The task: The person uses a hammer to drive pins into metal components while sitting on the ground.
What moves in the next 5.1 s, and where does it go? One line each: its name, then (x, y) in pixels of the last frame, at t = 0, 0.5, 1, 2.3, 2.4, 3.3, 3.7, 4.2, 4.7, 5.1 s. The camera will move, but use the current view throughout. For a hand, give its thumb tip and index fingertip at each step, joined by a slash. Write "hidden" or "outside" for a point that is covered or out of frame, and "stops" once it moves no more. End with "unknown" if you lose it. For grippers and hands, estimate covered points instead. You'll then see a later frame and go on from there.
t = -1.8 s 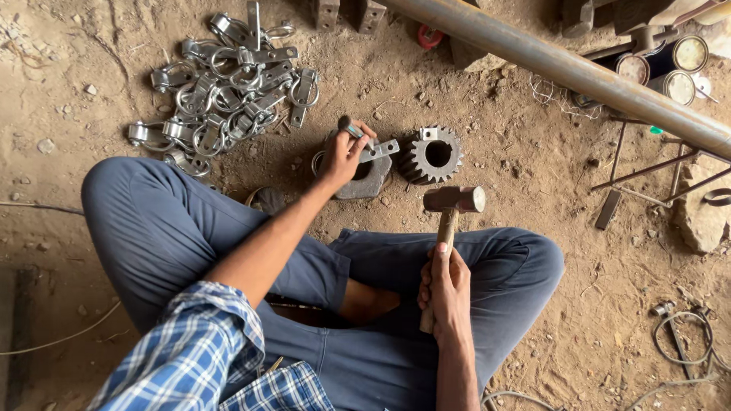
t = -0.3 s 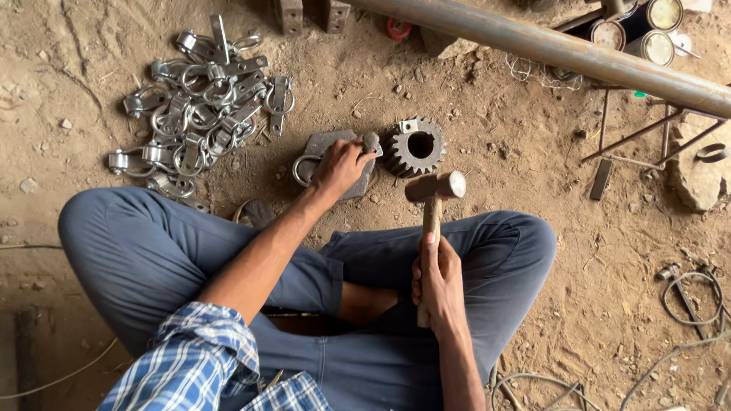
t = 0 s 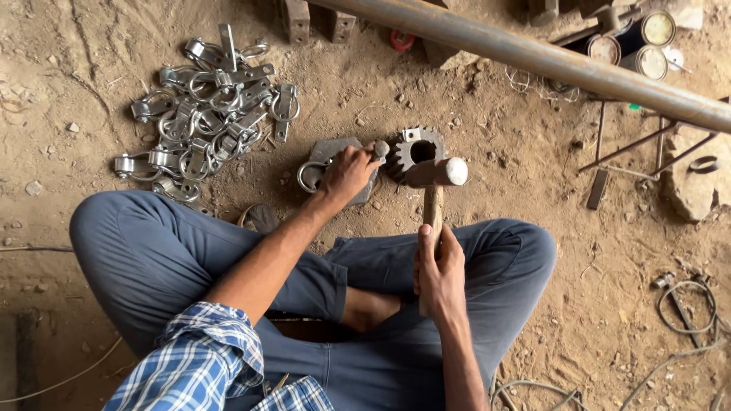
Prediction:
wooden-handled hammer: (433, 209) (416, 176) (414, 185) (427, 217) (428, 217) (428, 215) (427, 221) (429, 220) stops
steel punch: (377, 152) (380, 155) (385, 143) (349, 126) (361, 123) (307, 142) (280, 137) (327, 131) (349, 166) (348, 163)
steel strap fitting with ring: (320, 174) (320, 174) (320, 174) (320, 174) (320, 174) (339, 166) (335, 170) (339, 177) (330, 170) (330, 170)
left hand: (378, 164)/(369, 156) (378, 167)/(379, 147) (382, 157)/(380, 149) (351, 162)/(338, 130) (361, 168)/(348, 134) (324, 176)/(299, 144) (298, 161)/(281, 153) (331, 146)/(329, 150) (355, 175)/(357, 165) (355, 172)/(358, 164)
right hand: (426, 226)/(421, 246) (413, 193)/(411, 204) (403, 212)/(415, 222) (426, 225)/(413, 248) (426, 224)/(414, 248) (427, 224)/(416, 249) (426, 226)/(412, 248) (428, 226)/(416, 249) stops

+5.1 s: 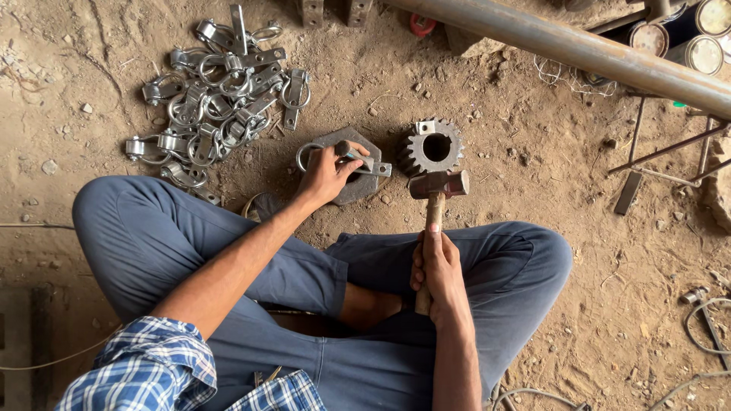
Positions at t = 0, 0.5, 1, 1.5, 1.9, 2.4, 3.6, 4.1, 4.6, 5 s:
wooden-handled hammer: (434, 216) (432, 216) (406, 202) (618, 300) (418, 218) (441, 229) (427, 213) (482, 191) (436, 194) (463, 228)
steel punch: (353, 155) (363, 156) (379, 162) (396, 155) (391, 157) (357, 144) (386, 156) (391, 160) (388, 150) (347, 137)
left hand: (360, 165)/(363, 157) (375, 170)/(376, 164) (379, 172)/(379, 155) (386, 169)/(385, 150) (385, 167)/(384, 148) (370, 155)/(370, 149) (382, 167)/(383, 145) (377, 165)/(386, 144) (381, 160)/(379, 144) (361, 152)/(360, 146)
right hand: (433, 224)/(417, 242) (431, 225)/(414, 245) (393, 223)/(405, 230) (474, 231)/(461, 234) (409, 238)/(409, 253) (438, 240)/(423, 258) (417, 233)/(414, 247) (434, 222)/(434, 224) (422, 219)/(422, 234) (457, 240)/(440, 251)

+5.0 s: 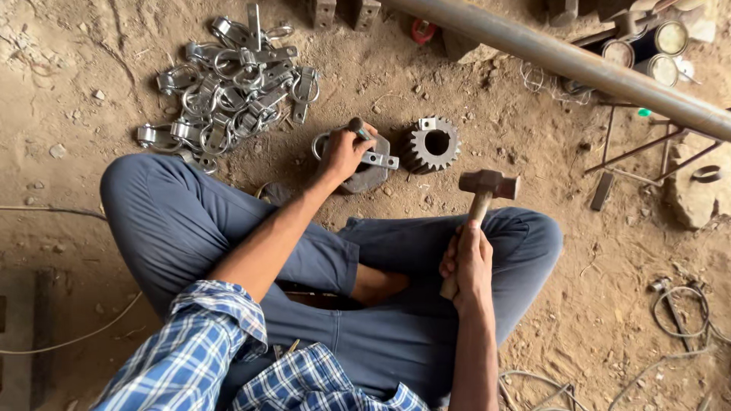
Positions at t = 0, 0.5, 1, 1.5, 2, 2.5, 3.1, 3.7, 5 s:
wooden-handled hammer: (479, 212) (478, 208) (458, 193) (533, 148) (435, 184) (458, 208) (455, 201) (541, 188) (479, 212)
steel punch: (361, 130) (371, 139) (390, 146) (396, 155) (408, 151) (363, 147) (369, 149) (392, 164) (372, 142)
left hand: (374, 145)/(374, 139) (384, 154)/(383, 147) (389, 159)/(385, 150) (390, 163)/(387, 144) (395, 159)/(401, 142) (380, 155)/(378, 148) (382, 161)/(382, 154) (377, 174)/(383, 161) (386, 155)/(385, 149)
right hand: (474, 223)/(456, 235) (477, 220)/(458, 233) (449, 212)/(442, 226) (482, 180)/(476, 187) (423, 205)/(423, 214) (456, 219)/(440, 236) (451, 211)/(438, 232) (467, 218)/(464, 222) (460, 213)/(456, 229)

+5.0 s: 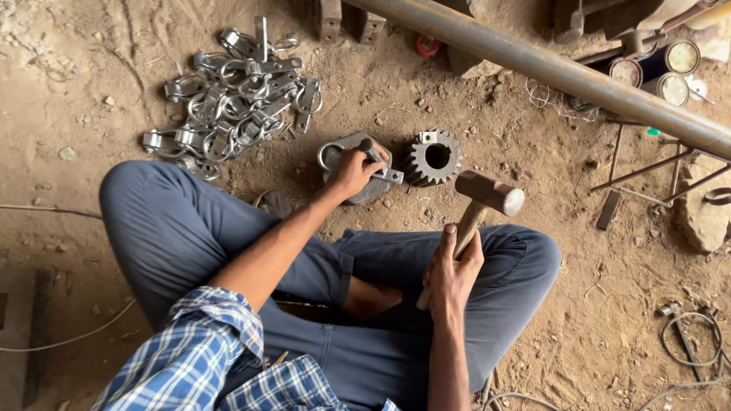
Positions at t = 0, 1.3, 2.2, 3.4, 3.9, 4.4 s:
wooden-handled hammer: (469, 224) (556, 218) (448, 229) (639, 193) (436, 232) (445, 231)
steel punch: (371, 151) (398, 162) (359, 152) (398, 163) (409, 172) (361, 155)
left hand: (385, 164)/(384, 158) (387, 171)/(389, 156) (374, 167)/(373, 161) (384, 183)/(391, 173) (398, 186)/(399, 173) (376, 165)/(375, 159)
right hand: (450, 224)/(446, 239) (427, 183)/(422, 196) (445, 236)/(431, 254) (534, 241)/(504, 228) (435, 243)/(425, 263) (443, 236)/(427, 249)

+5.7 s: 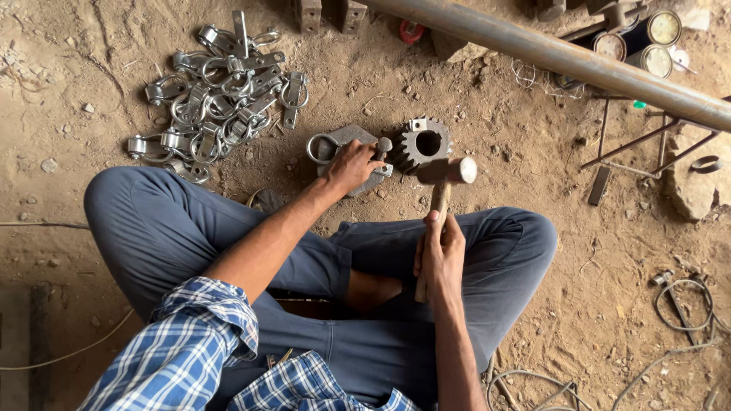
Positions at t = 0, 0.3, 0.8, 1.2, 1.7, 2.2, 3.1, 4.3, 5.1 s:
wooden-handled hammer: (440, 204) (417, 184) (621, 224) (431, 213) (438, 222) (440, 218) (689, 204) (431, 205) (430, 204)
steel punch: (382, 148) (388, 159) (395, 152) (391, 152) (356, 139) (355, 145) (393, 155) (355, 149) (364, 155)
left hand: (382, 164)/(376, 158) (378, 167)/(385, 147) (375, 170)/(376, 158) (382, 166)/(382, 148) (369, 157)/(367, 152) (370, 162)/(369, 155) (369, 172)/(380, 159) (369, 163)/(363, 160) (372, 171)/(369, 162)
right hand: (433, 212)/(423, 228) (408, 195)/(410, 207) (426, 211)/(431, 222) (420, 225)/(412, 241) (436, 225)/(420, 239) (437, 221)/(421, 236) (489, 215)/(481, 215) (431, 208)/(415, 222) (429, 205)/(414, 222)

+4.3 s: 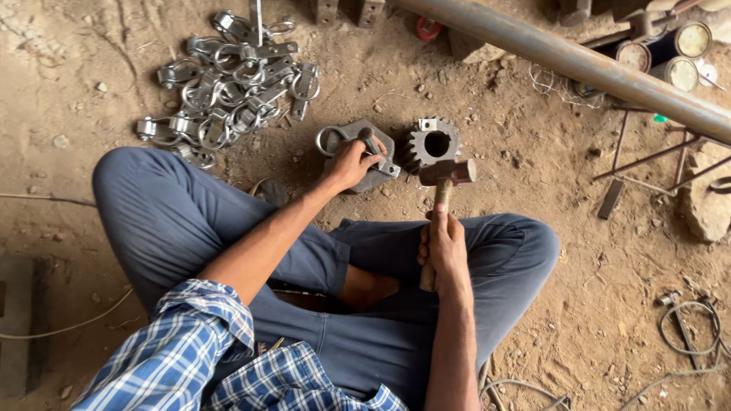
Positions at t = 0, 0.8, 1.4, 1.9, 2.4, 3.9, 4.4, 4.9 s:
wooden-handled hammer: (441, 202) (440, 200) (440, 199) (439, 200) (440, 200) (437, 198) (654, 190) (457, 213)
steel punch: (369, 142) (378, 149) (363, 120) (347, 117) (360, 140) (392, 136) (395, 142) (385, 138)
steel strap fitting with ring: (353, 151) (353, 151) (362, 156) (358, 148) (360, 150) (339, 155) stops
left hand: (382, 157)/(377, 153) (384, 165)/(382, 156) (364, 132)/(361, 135) (346, 131)/(339, 118) (378, 147)/(374, 140) (391, 150)/(385, 135) (389, 153)/(384, 140) (389, 150)/(377, 147)
right hand: (441, 205)/(424, 218) (440, 202)/(423, 218) (438, 201)/(423, 217) (440, 201)/(423, 216) (440, 203)/(423, 218) (429, 202)/(421, 219) (463, 204)/(469, 209) (451, 226)/(442, 241)

